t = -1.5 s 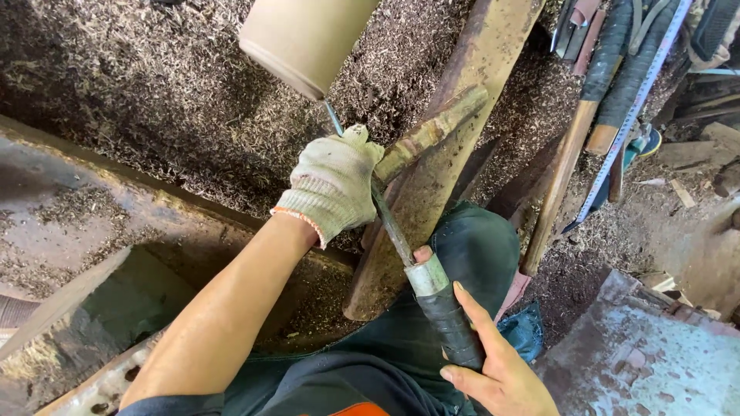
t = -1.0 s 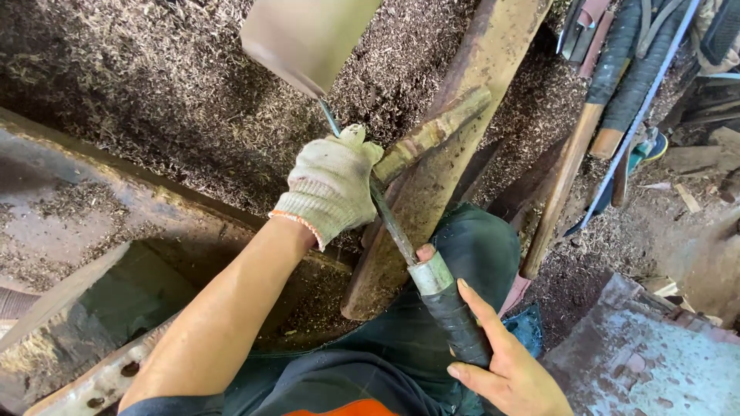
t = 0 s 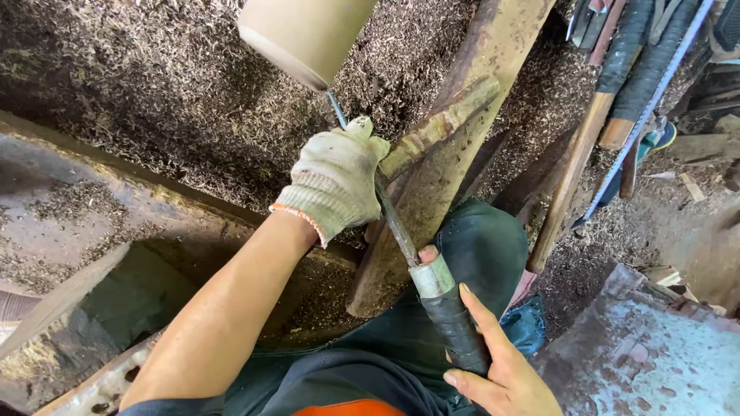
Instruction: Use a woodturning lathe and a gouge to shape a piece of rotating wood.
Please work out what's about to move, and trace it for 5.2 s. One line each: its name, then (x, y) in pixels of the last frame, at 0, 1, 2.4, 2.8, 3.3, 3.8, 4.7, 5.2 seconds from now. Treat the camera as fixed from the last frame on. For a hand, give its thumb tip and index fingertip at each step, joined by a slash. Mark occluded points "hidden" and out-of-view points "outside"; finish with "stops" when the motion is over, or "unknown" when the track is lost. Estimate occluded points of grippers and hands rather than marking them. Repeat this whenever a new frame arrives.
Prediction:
long turning chisel with black-wrapped handle: (432, 277) (431, 275) (429, 275) (430, 272) (432, 271) (431, 270) (441, 266) (443, 261)
right hand: (449, 381)/(460, 289) (447, 373)/(459, 291) (448, 372)/(457, 287) (450, 372)/(456, 285) (453, 369)/(459, 285) (453, 368)/(459, 281) (464, 361)/(468, 276) (467, 353)/(471, 273)

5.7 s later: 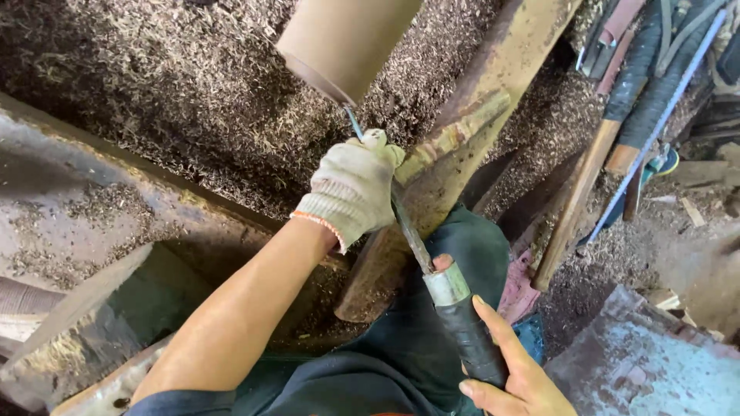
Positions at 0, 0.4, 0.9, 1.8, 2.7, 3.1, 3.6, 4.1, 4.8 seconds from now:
long turning chisel with black-wrapped handle: (446, 285) (441, 282) (443, 279) (441, 280) (441, 279) (442, 278) (442, 274) (443, 272) (442, 267)
right hand: (466, 388)/(472, 299) (457, 383)/(465, 301) (462, 378)/(466, 298) (459, 384)/(464, 302) (458, 377)/(462, 299) (461, 373)/(465, 298) (460, 373)/(463, 294) (462, 367)/(464, 291) (463, 362)/(463, 286)

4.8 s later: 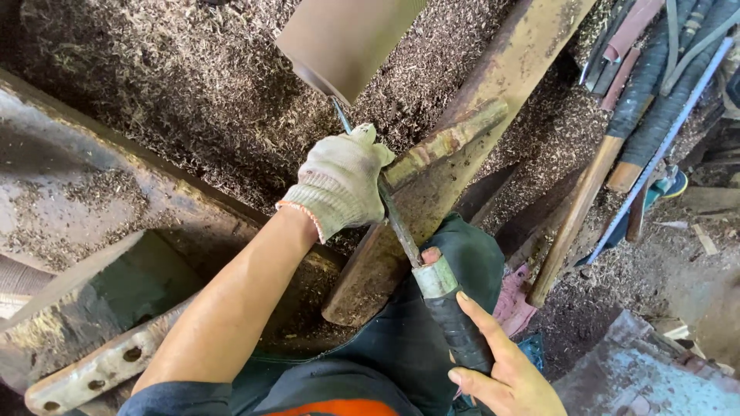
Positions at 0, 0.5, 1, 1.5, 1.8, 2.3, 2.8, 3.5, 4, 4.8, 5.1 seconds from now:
left hand: (372, 204)/(382, 169) (371, 201)/(379, 170) (369, 201)/(382, 168) (371, 204)/(384, 163) (366, 203)/(380, 160) (369, 203)/(382, 158) (374, 187)/(375, 154) (374, 181)/(369, 158) (364, 200)/(373, 168) (383, 174)/(370, 161) (372, 192)/(369, 167)
right hand: (453, 376)/(457, 298) (453, 381)/(459, 298) (452, 376)/(457, 298) (456, 367)/(459, 295) (453, 371)/(457, 291) (456, 368)/(457, 292) (460, 360)/(457, 291) (464, 389)/(463, 305) (460, 381)/(461, 303) (465, 375)/(463, 290) (470, 367)/(471, 284)

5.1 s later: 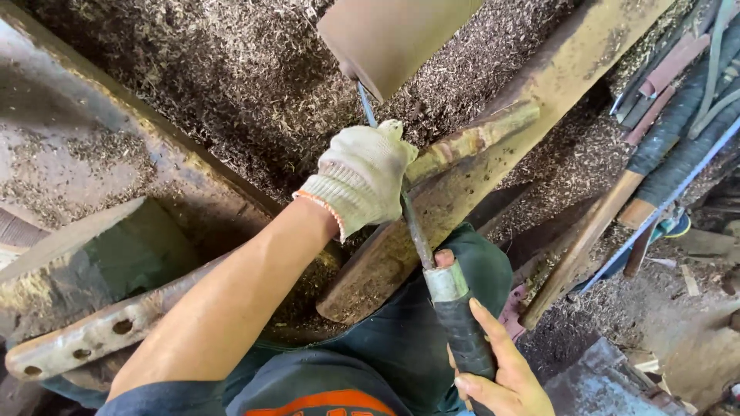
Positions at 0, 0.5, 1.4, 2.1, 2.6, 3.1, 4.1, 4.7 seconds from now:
long turning chisel with black-wrapped handle: (446, 282) (445, 277) (446, 270) (444, 264) (443, 263) (443, 261) (654, 314) (605, 108)
left hand: (387, 198)/(387, 172) (386, 200)/(390, 170) (387, 193)/(388, 161) (387, 191)/(389, 159) (384, 191)/(394, 151) (384, 187)/(400, 143) (318, 86)/(313, 84) (332, 78)/(273, 68)
right hand: (461, 387)/(469, 303) (459, 378)/(466, 298) (461, 368)/(468, 289) (462, 362)/(466, 280) (459, 361)/(465, 282) (458, 355)/(464, 278) (672, 405)/(698, 306) (611, 129)/(622, 95)

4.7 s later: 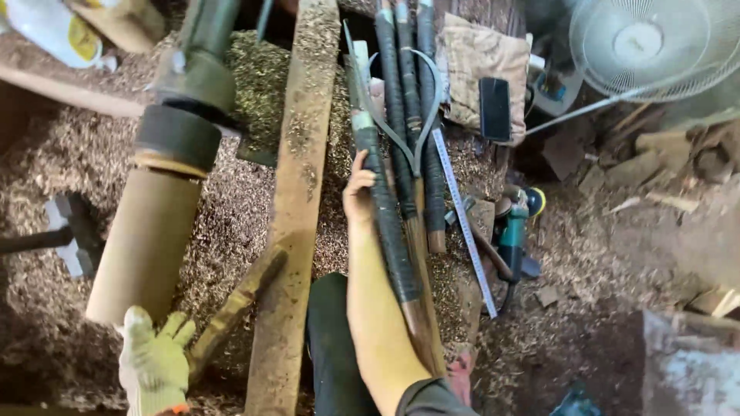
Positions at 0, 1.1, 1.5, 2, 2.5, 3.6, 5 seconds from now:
long turning chisel with black-wrapped handle: (370, 162) (345, 154) stops
metal measuring tape strip: (464, 222) (466, 163) (467, 136) (124, 340) (138, 321) (139, 324) (493, 184)
wooden tool rest bar with holes: (208, 344) outside stops
left hand: (134, 310)/(130, 316) outside (155, 291)/(75, 264) (142, 352)/(117, 348) (144, 347)/(129, 344) (132, 351)/(131, 343) (151, 298)/(111, 315)
right hand: (382, 169)/(367, 151) (478, 238)/(492, 226) (499, 210)/(507, 203) (188, 299)/(154, 306) (192, 181)/(196, 166) (197, 170)/(200, 165) (492, 207)/(495, 203)

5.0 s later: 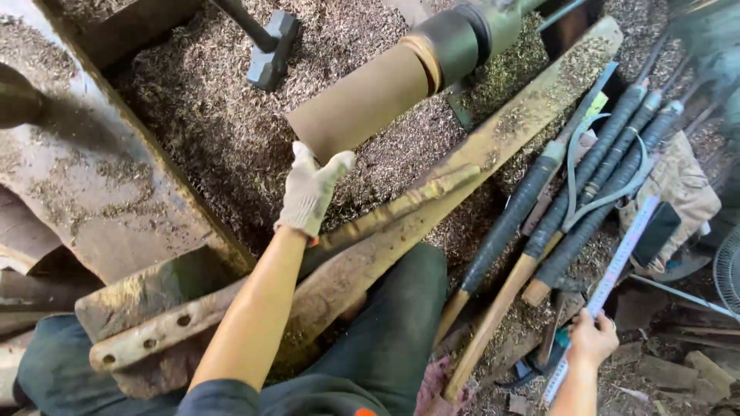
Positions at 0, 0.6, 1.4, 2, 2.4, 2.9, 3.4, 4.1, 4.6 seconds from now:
long turning chisel with black-wrapped handle: (534, 180) (534, 180) (661, 196) (533, 290) (457, 320) (434, 296) (417, 289) (431, 280) (415, 287)
metal measuring tape strip: (604, 291) (611, 265) stops
wooden tool rest bar with holes: (314, 252) (314, 252) (314, 252) (307, 253) (289, 263) (288, 252) (335, 242) (397, 203) (397, 203)
left hand: (347, 151)/(290, 132) (359, 142)/(325, 67) (335, 157)/(289, 93) (360, 248)/(339, 224) (356, 243)/(367, 201) (379, 214)/(404, 182) (389, 200)/(385, 202) (376, 228)/(374, 210) (373, 225)/(375, 205)
right hand: (582, 305)/(585, 305) (488, 272)/(510, 258) (640, 283)/(626, 265) (545, 383)/(533, 323) (487, 410)/(479, 339) (457, 390)/(456, 309) (425, 379)/(439, 302) (455, 376)/(452, 292) (427, 383)/(438, 303)

